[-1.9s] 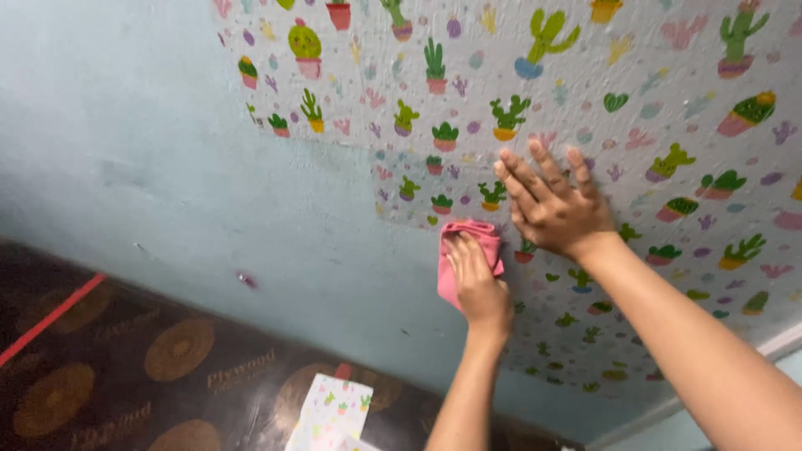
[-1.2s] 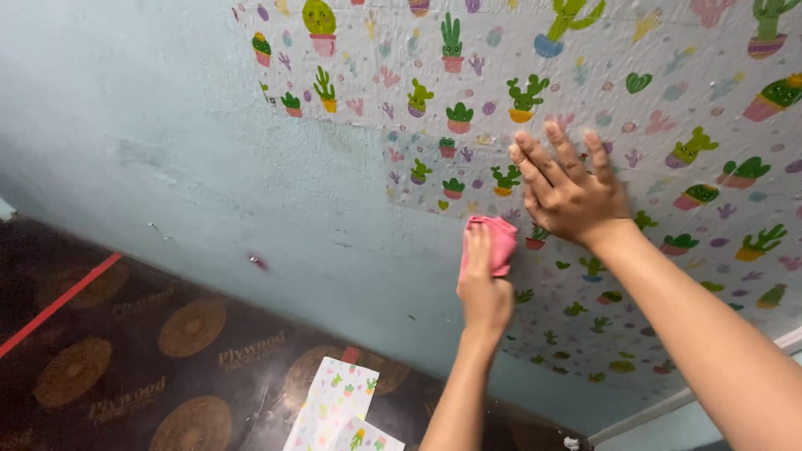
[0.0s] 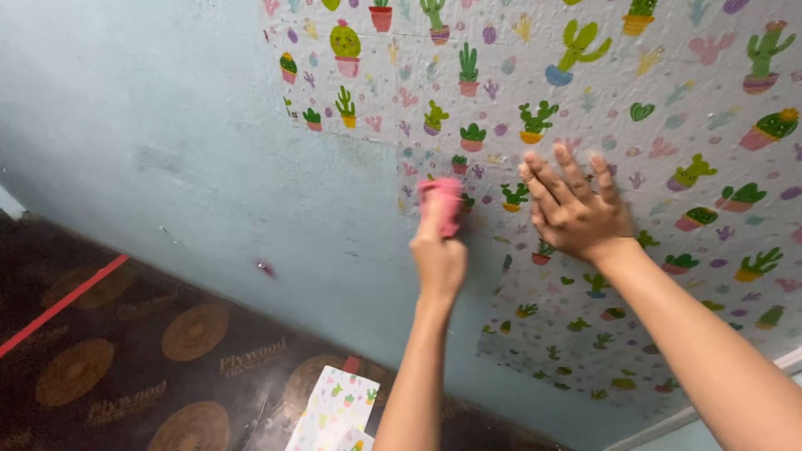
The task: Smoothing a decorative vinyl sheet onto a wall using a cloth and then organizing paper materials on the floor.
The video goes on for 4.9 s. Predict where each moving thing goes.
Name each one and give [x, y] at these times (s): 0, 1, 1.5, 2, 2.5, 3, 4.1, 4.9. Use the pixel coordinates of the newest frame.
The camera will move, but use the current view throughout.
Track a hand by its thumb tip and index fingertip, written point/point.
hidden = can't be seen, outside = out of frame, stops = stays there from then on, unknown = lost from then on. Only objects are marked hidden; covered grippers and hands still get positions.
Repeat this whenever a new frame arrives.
pink cloth: [442, 205] [444, 231] [446, 234] [460, 240] [443, 245] [406, 247] [380, 243] [425, 238]
left hand: [443, 237]/[443, 202] [481, 244]/[466, 201] [478, 241]/[459, 204] [489, 250]/[475, 211] [472, 262]/[463, 222] [442, 261]/[424, 221] [402, 265]/[381, 229] [462, 250]/[429, 213]

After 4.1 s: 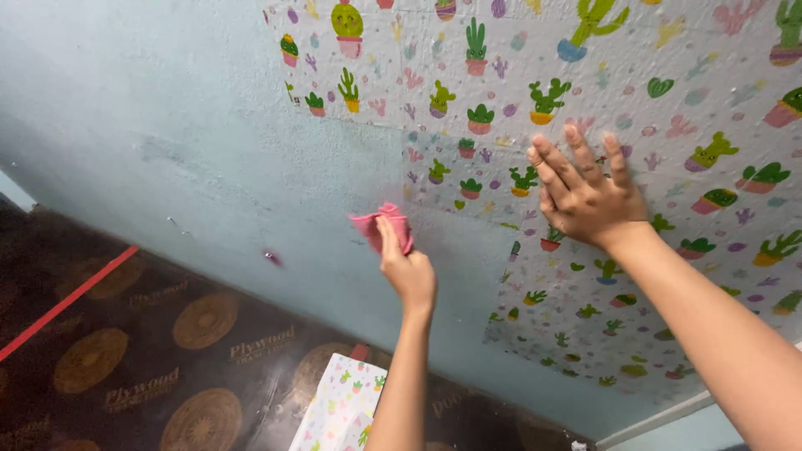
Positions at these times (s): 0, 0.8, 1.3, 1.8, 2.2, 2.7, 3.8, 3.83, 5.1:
pink cloth: [385, 231] [430, 225] [401, 216] [363, 231] [401, 212] [413, 204] [417, 218] [413, 215] [382, 176]
left hand: [407, 252]/[385, 217] [468, 236]/[434, 199] [428, 236]/[408, 193] [383, 242]/[364, 210] [422, 236]/[404, 194] [449, 212]/[420, 177] [448, 225]/[423, 187] [445, 226]/[421, 187] [400, 205]/[382, 157]

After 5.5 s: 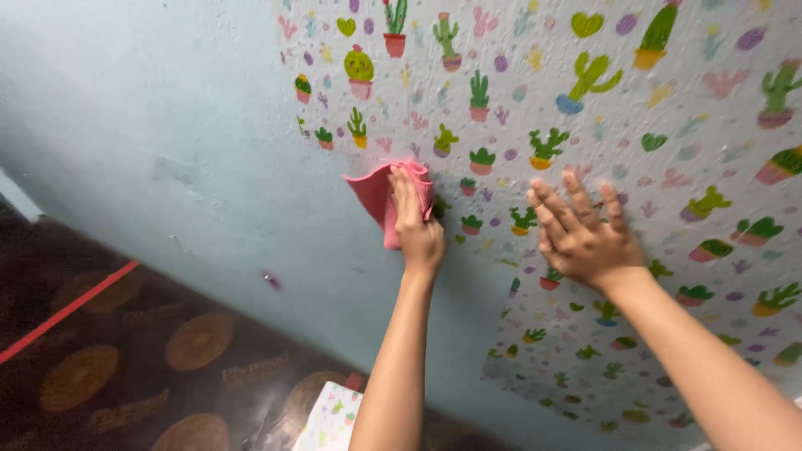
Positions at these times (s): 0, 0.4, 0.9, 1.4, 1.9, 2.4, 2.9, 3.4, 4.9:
pink cloth: [390, 198] [394, 235] [417, 252] [460, 250] [505, 364] outside outside outside [511, 245]
left hand: [415, 214]/[400, 174] [428, 248]/[408, 210] [445, 269]/[431, 224] [485, 271]/[487, 222] [471, 347]/[479, 308] [487, 396]/[493, 405] outside/[534, 409] outside [517, 243]/[515, 215]
right hand: [544, 232]/[524, 191] [543, 236]/[524, 194] [542, 235]/[525, 196] [542, 234]/[524, 195] [552, 238]/[538, 196] [545, 422]/[506, 406] outside outside [546, 251]/[542, 212]

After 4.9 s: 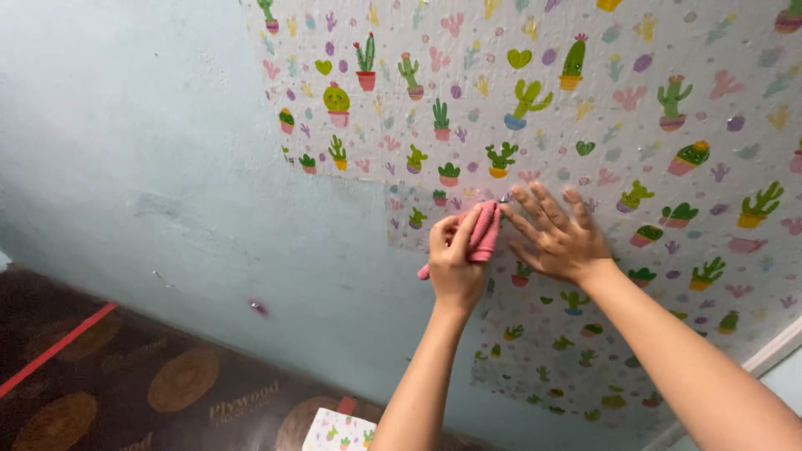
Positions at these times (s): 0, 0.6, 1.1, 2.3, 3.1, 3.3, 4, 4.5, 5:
pink cloth: [476, 236] [474, 219] [445, 221] [448, 210] [404, 225] [411, 217] [379, 222] [362, 222] [476, 237]
left hand: [482, 234]/[476, 209] [484, 218]/[472, 203] [458, 202]/[446, 193] [452, 202]/[449, 194] [389, 208]/[387, 188] [405, 205]/[403, 187] [358, 208]/[375, 189] [345, 204]/[347, 187] [488, 234]/[473, 225]

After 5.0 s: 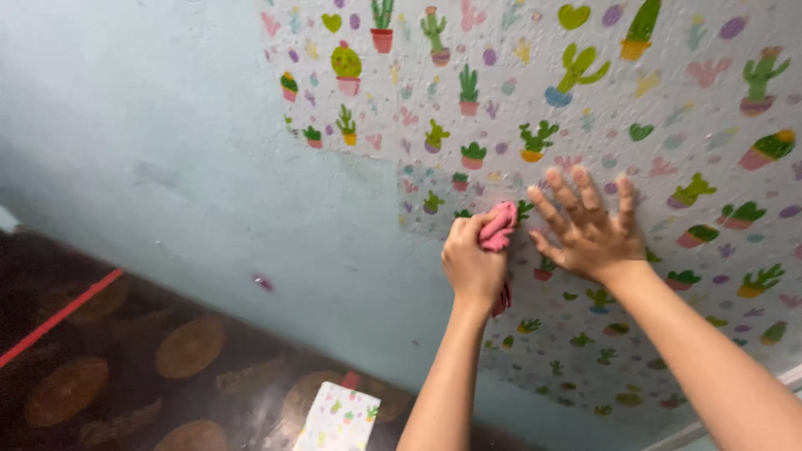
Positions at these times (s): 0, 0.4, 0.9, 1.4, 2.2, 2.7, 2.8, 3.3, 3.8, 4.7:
pink cloth: [499, 234] [436, 232] [407, 223] [403, 237] [408, 260] [427, 260] [426, 262] [410, 278] [445, 270] [471, 274]
left hand: [513, 232]/[496, 220] [419, 226]/[434, 205] [398, 194]/[393, 205] [400, 203]/[380, 216] [398, 226]/[382, 247] [422, 235]/[401, 252] [418, 228]/[389, 258] [391, 235]/[387, 261] [439, 244]/[418, 260] [458, 245]/[437, 267]

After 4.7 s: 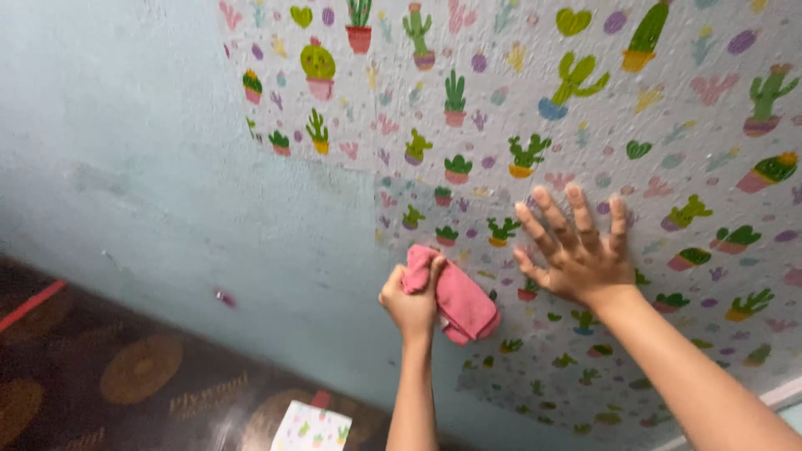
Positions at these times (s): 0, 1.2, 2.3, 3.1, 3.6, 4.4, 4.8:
pink cloth: [455, 294] [498, 316] [498, 265] [496, 248] [339, 202] [430, 299] [461, 249]
left hand: [442, 262]/[418, 286] [495, 270]/[471, 294] [495, 231]/[471, 244] [492, 233]/[468, 218] [330, 178]/[317, 175] [458, 306]/[456, 290] [483, 263]/[496, 238]

